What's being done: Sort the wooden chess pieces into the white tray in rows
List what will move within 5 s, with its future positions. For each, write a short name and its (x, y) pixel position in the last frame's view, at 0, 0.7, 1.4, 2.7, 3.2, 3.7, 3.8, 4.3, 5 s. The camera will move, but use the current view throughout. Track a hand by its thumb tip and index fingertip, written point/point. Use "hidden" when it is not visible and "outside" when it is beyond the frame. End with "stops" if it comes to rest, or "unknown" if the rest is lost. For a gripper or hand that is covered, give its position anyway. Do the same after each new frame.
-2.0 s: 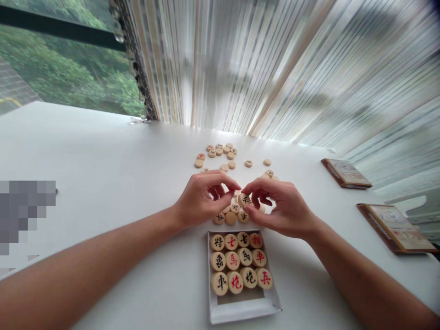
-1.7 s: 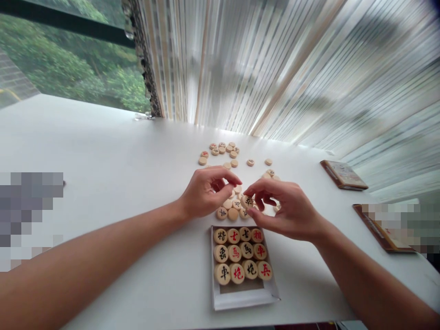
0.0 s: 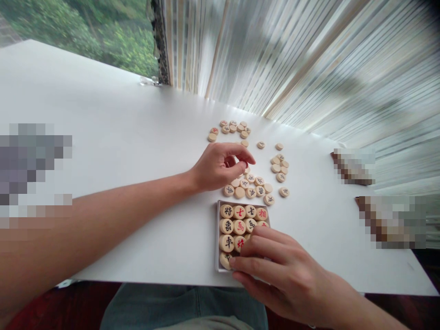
wooden chess piece with black character: (283, 192) (283, 192) (283, 192) (283, 192) (283, 192) (283, 192) (283, 192) (283, 191) (267, 180)
left hand: (243, 166)/(253, 167) (244, 166)/(254, 168) (244, 167)/(253, 169) (244, 165)/(253, 168) (239, 157)/(246, 160) (240, 159)/(248, 160) (240, 160)/(249, 161) (241, 159)/(248, 162) (262, 177)/(263, 176)
right hand: (240, 272)/(231, 272) (234, 266)/(227, 271) (235, 273)/(224, 270) (291, 213)/(280, 213) (294, 157)/(291, 161) (288, 177)/(290, 182) (289, 187)/(291, 187) (283, 194)/(286, 192) (263, 188)/(264, 177)

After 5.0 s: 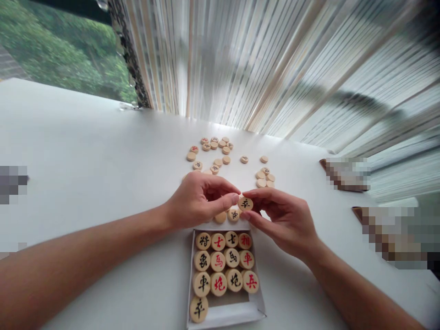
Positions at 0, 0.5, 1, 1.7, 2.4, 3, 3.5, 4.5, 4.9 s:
left hand: (238, 202)/(241, 199) (242, 206)/(242, 203) (244, 203)/(241, 201) (246, 206)/(249, 192) (247, 214)/(254, 202) (250, 214)/(252, 204) (247, 214)/(250, 201) (247, 209)/(248, 196) (246, 208)/(242, 190)
right hand: (241, 214)/(242, 200) (239, 215)/(240, 198) (242, 208)/(244, 197) (246, 203)/(246, 190) (238, 210)/(245, 212) (243, 202)/(233, 206) (243, 214)/(232, 203) (245, 205)/(242, 191) (244, 209)/(249, 194)

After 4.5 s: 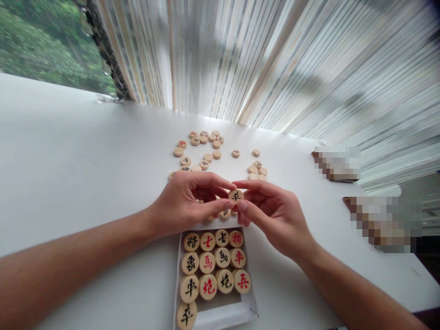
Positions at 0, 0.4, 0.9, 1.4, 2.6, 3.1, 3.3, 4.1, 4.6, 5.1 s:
wooden chess piece with black character: (236, 196) (235, 194) (235, 194) (235, 201) (237, 202) (237, 204) (236, 205) (234, 207) (235, 220) (201, 322)
left hand: (236, 207)/(238, 193) (235, 205)/(231, 186) (235, 205)/(236, 190) (235, 214)/(242, 195) (237, 212)/(241, 197) (236, 213)/(242, 200) (236, 214)/(242, 200) (230, 207)/(233, 212) (210, 189)/(226, 187) (210, 190)/(226, 190)
right hand: (234, 202)/(231, 188) (233, 207)/(238, 190) (233, 207)/(233, 193) (236, 200)/(232, 212) (228, 212)/(235, 208) (229, 212)/(237, 212) (232, 210)/(236, 212) (228, 217)/(229, 204) (234, 228)/(233, 217) (206, 327)/(200, 321)

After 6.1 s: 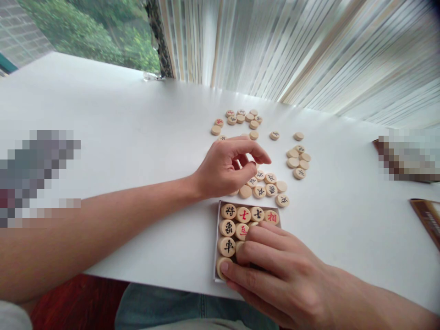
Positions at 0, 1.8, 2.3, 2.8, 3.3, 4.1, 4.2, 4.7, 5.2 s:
left hand: (251, 165)/(270, 168) (252, 169)/(267, 171) (251, 170)/(267, 171) (249, 167)/(267, 172) (249, 163)/(265, 168) (250, 162)/(264, 166) (251, 162)/(264, 166) (251, 161)/(263, 167) (227, 128)/(237, 126)

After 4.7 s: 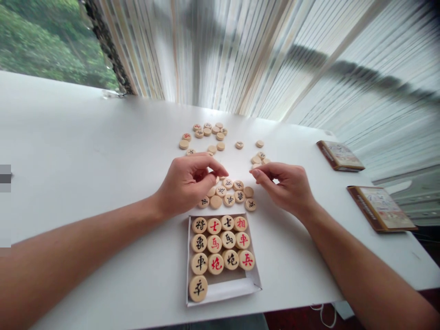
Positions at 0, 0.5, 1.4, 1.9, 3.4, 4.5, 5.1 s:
wooden chess piece with red character: (256, 167) (256, 167) (256, 167) (254, 159) (249, 173) stops
left hand: (215, 175)/(226, 179) (191, 145)/(199, 143) (172, 124)/(176, 123) (186, 144)/(185, 142) (189, 144)/(190, 143) (186, 142)/(190, 143) (183, 136)/(188, 138)
right hand: (253, 172)/(252, 179) (280, 149)/(276, 153) (255, 169)/(254, 170) (252, 169)/(252, 169) (271, 160)/(268, 162) (252, 171)/(246, 167) (259, 178)/(242, 167)

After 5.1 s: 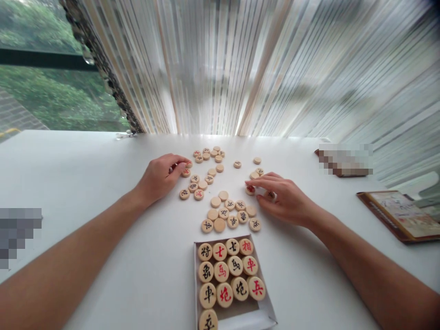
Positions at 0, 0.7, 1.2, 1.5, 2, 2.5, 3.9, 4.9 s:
wooden chess piece with red character: (250, 190) (253, 195) (249, 194) (241, 201) (243, 203) (243, 202) (244, 210) (247, 211)
left hand: (185, 164)/(190, 165) (185, 163)/(187, 162) (232, 187)/(231, 182) (249, 207)/(245, 202) (250, 209)/(248, 203) (249, 207)/(249, 203) (249, 219)/(251, 212) (247, 220)/(251, 210)
right hand: (261, 196)/(242, 186) (251, 198)/(252, 196) (248, 196)/(247, 188) (241, 208)/(241, 196) (244, 207)/(244, 200) (243, 202)/(245, 201) (242, 209)/(243, 212) (241, 226)/(246, 216)

